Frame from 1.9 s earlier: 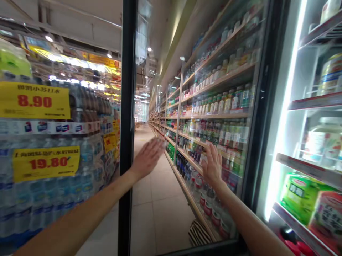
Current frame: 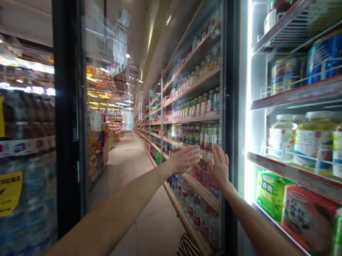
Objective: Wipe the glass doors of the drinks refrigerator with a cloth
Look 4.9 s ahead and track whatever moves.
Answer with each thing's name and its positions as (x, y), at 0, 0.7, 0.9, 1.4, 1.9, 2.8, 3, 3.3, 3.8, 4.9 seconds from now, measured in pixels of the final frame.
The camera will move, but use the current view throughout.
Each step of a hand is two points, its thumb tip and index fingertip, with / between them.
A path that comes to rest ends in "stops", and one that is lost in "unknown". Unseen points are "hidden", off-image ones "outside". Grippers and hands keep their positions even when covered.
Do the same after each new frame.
small patterned cleaning cloth: (196, 154) (206, 173) (196, 167) (168, 176) (138, 185) (109, 136) (127, 149) (138, 143) (161, 141) (173, 207)
left hand: (193, 159)/(200, 154) (204, 183)/(210, 178) (195, 184)/(202, 178) (161, 195)/(172, 187) (130, 196)/(143, 186) (114, 157)/(117, 142) (122, 156)/(133, 145) (133, 154)/(144, 144) (159, 155)/(167, 146) (167, 225)/(176, 217)
right hand: (210, 159)/(212, 146) (221, 163)/(225, 150) (218, 165)/(220, 152) (198, 165)/(200, 151) (181, 164)/(182, 149) (174, 162)/(174, 148) (175, 162)/(175, 147) (178, 158)/(178, 144) (190, 157)/(191, 144) (190, 171)/(190, 158)

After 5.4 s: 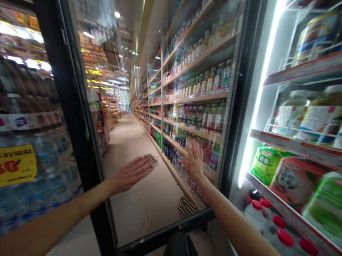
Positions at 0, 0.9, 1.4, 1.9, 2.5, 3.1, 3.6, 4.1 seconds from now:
small patterned cleaning cloth: (151, 162) (131, 148) (133, 153) (119, 163) (164, 156) (198, 146) (203, 148) (213, 150)
left hand: (142, 177)/(154, 171) (126, 167)/(136, 157) (136, 165)/(140, 149) (112, 191)/(105, 175) (142, 170)/(140, 154) stops
right hand: (186, 157)/(186, 144) (178, 159)/(178, 146) (165, 166)/(160, 153) (117, 179)/(111, 169) (164, 165)/(160, 155) (192, 153)/(196, 140) (199, 154)/(202, 143) (208, 153)/(212, 144)

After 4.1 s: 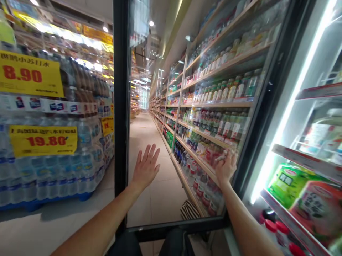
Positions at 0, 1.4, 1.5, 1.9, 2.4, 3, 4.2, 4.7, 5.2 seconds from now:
small patterned cleaning cloth: (227, 157) (212, 143) (230, 142) (216, 136) (221, 134) (213, 129) (211, 117) (196, 115) (210, 124)
left hand: (158, 163)/(160, 150) (154, 158)/(156, 146) (155, 156)/(155, 143) (157, 148)/(155, 134) (157, 147)/(155, 133) (157, 148)/(155, 134) (153, 140)/(151, 126) (154, 136)/(150, 121) (155, 138)/(152, 122)
right hand: (222, 160)/(227, 151) (210, 151)/(208, 140) (222, 146)/(226, 138) (209, 143)/(210, 133) (214, 140)/(216, 130) (205, 137)/(206, 127) (202, 124)/(203, 115) (190, 125)/(189, 115) (204, 131)/(205, 121)

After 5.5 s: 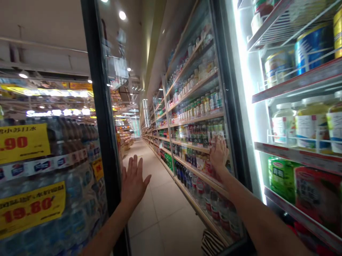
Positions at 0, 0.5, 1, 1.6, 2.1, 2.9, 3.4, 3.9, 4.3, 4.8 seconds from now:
small patterned cleaning cloth: (217, 142) (211, 140) (159, 134) (130, 170) (151, 194) (155, 189) (182, 169) (182, 179) (188, 176) (188, 173)
left hand: (147, 173)/(142, 159) (147, 174)/(142, 160) (137, 186)/(133, 170) (120, 193)/(113, 176) (136, 203)/(134, 184) (128, 217)/(129, 197) (146, 211)/(147, 192) (147, 210)/(148, 192) (149, 209)/(148, 191) (158, 207)/(159, 188)
right hand: (213, 146)/(215, 137) (205, 144)/(205, 136) (158, 146)/(153, 139) (137, 184)/(127, 179) (158, 204)/(149, 201) (159, 202)/(151, 198) (181, 183)/(176, 177) (186, 189)/(178, 183) (190, 186)/(184, 178) (193, 184)/(186, 179)

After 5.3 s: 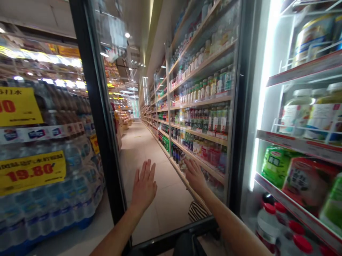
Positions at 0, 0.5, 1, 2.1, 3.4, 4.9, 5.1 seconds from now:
small patterned cleaning cloth: (187, 164) (187, 165) (206, 149) (181, 129) (178, 123) (204, 134) (194, 136)
left hand: (153, 180)/(155, 164) (154, 183)/(155, 167) (158, 180)/(162, 164) (144, 158)/(141, 143) (142, 143)/(133, 126) (145, 152)/(137, 136) (149, 159)/(145, 144)
right hand: (188, 172)/(182, 167) (188, 173)/(182, 168) (202, 156)/(201, 146) (185, 138)/(179, 131) (181, 131)/(174, 125) (199, 139)/(201, 128) (192, 144)/(192, 133)

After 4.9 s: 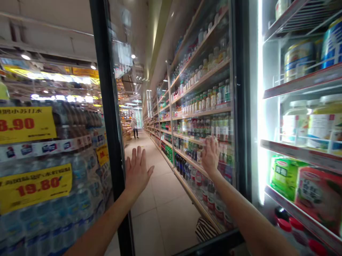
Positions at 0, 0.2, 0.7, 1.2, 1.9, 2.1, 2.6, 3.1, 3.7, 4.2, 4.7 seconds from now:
small patterned cleaning cloth: (207, 144) (198, 147) (210, 145) (189, 160) (209, 171) (184, 183) (218, 172) (228, 149) (202, 129) (197, 118) (181, 114)
left hand: (151, 164)/(144, 149) (155, 171)/(151, 156) (156, 175)/(153, 159) (159, 180)/(156, 164) (160, 192)/(160, 176) (161, 194)/(160, 177) (172, 200)/(174, 185) (180, 189)/(180, 176) (171, 143)/(168, 129) (156, 140)/(151, 127) (148, 138)/(142, 124)
right hand: (203, 149)/(204, 139) (196, 155)/(195, 144) (202, 151)/(204, 141) (189, 169)/(185, 160) (202, 179)/(202, 168) (186, 191)/(179, 182) (214, 178)/(214, 168) (223, 154)/(225, 143) (204, 137)/(198, 129) (198, 125)/(193, 117) (180, 122)/(174, 113)

